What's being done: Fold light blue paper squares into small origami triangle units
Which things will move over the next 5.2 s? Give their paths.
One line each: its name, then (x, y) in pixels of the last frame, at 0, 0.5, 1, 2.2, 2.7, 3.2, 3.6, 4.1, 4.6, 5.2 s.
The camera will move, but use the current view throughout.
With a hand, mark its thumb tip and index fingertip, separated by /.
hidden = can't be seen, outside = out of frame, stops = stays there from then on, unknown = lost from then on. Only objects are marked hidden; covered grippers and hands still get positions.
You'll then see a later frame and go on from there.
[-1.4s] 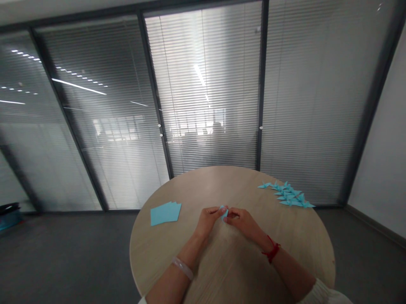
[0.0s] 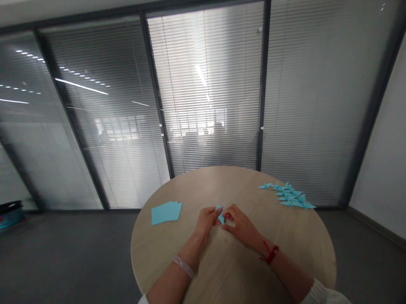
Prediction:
folded light blue paper: (221, 216) (222, 218) (224, 218) (227, 215) (228, 213) (228, 213) (229, 209) (232, 208) (233, 208) (227, 211)
left hand: (224, 208)/(226, 215) (226, 210)/(227, 211) (225, 207)/(229, 210) (229, 211)/(228, 220) (227, 211)/(227, 220) (227, 209)/(225, 217) (227, 210)/(224, 216) (232, 216)/(228, 219) (231, 214)/(227, 220) (223, 204)/(227, 210)
right hand: (224, 226)/(224, 219) (224, 226)/(223, 220) (227, 213)/(226, 218) (230, 209)/(229, 208) (230, 211)/(230, 216) (230, 212)/(233, 218) (230, 209)/(233, 215) (231, 209)/(233, 215) (232, 206)/(236, 214) (232, 212)/(224, 209)

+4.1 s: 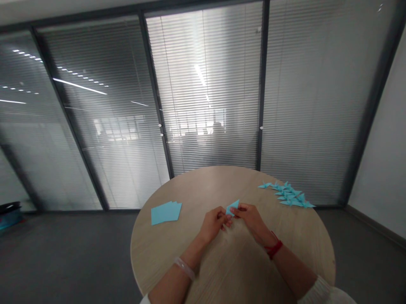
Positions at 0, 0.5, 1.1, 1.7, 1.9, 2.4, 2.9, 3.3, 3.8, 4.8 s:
folded light blue paper: (232, 208) (232, 207) (227, 211) (229, 215) (228, 215) (227, 215) (224, 209) (224, 209) (227, 211) (231, 208)
left hand: (232, 216)/(228, 219) (231, 214)/(227, 220) (223, 204)/(227, 210) (232, 218)/(232, 211) (231, 218)/(230, 210) (229, 215)/(228, 210) (223, 207)/(224, 205) (225, 208)/(223, 206) (228, 210)/(224, 205) (233, 218)/(231, 222)
right hand: (231, 208)/(232, 214) (232, 206)/(236, 214) (232, 212)/(224, 209) (231, 209)/(227, 198) (231, 210)/(226, 200) (230, 211)/(226, 203) (230, 215)/(223, 204) (233, 207)/(231, 205) (231, 208)/(230, 213) (230, 209)/(230, 216)

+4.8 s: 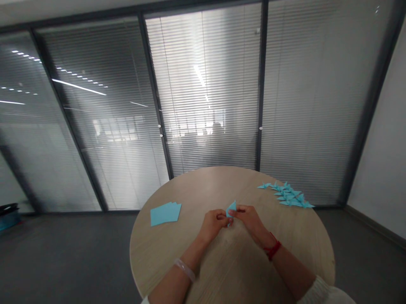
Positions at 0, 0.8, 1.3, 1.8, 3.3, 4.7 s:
left hand: (232, 220)/(231, 223) (229, 216)/(228, 225) (228, 212)/(225, 212) (230, 216)/(227, 219) (230, 213)/(232, 214) (226, 209)/(231, 216)

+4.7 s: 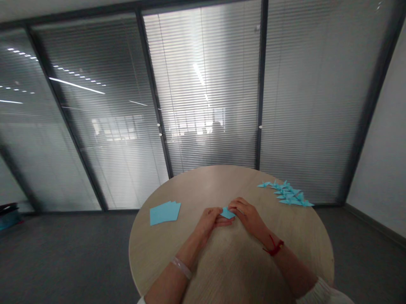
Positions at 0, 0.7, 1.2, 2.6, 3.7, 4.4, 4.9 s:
left hand: (225, 208)/(229, 215) (226, 209)/(229, 210) (227, 211)/(225, 212) (228, 210)/(227, 212) (226, 210)/(225, 215) (223, 208)/(223, 214) (214, 199)/(224, 211)
right hand: (231, 208)/(228, 213) (231, 206)/(229, 203) (229, 208)/(229, 212) (230, 208)/(229, 214) (230, 210)/(229, 215) (232, 207)/(229, 213) (234, 203)/(230, 204)

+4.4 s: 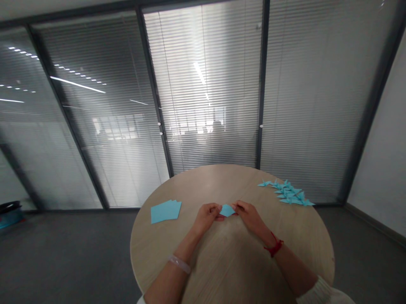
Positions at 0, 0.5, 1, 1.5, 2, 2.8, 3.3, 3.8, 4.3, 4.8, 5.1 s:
folded light blue paper: (227, 210) (225, 206) (227, 209) (233, 224) (225, 208) (224, 208) (227, 211) (228, 212) (225, 210) (227, 210) (227, 213)
left hand: (224, 207)/(224, 212) (215, 198)/(225, 209) (224, 203)/(228, 208) (234, 222)/(233, 223) (229, 211)/(228, 209) (229, 211)/(229, 209) (230, 209)/(234, 213) (229, 209)/(233, 214) (223, 203)/(229, 209) (226, 205)/(230, 210) (227, 207)/(227, 210)
right hand: (232, 206)/(230, 211) (235, 202)/(231, 203) (233, 204)/(229, 205) (230, 209)/(227, 202) (231, 207)/(227, 203) (231, 206)/(226, 204) (231, 207)/(230, 209) (231, 208)/(229, 210) (231, 211)/(222, 208) (231, 205)/(228, 203) (230, 207)/(230, 211)

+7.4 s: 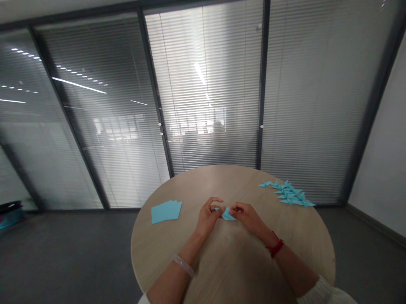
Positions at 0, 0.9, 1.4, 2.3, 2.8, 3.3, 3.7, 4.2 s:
folded light blue paper: (228, 215) (226, 206) stops
left hand: (226, 208)/(222, 202) (217, 199)/(219, 203) (222, 205)/(222, 203) (226, 211)/(225, 206) (227, 211)/(227, 207) (228, 212)/(228, 209) (229, 214)/(229, 208) (227, 212)/(224, 204)
right hand: (229, 211)/(230, 214) (235, 204)/(230, 203) (233, 210)/(226, 210) (229, 211)/(228, 211) (231, 210)/(233, 208) (230, 210)/(237, 204) stops

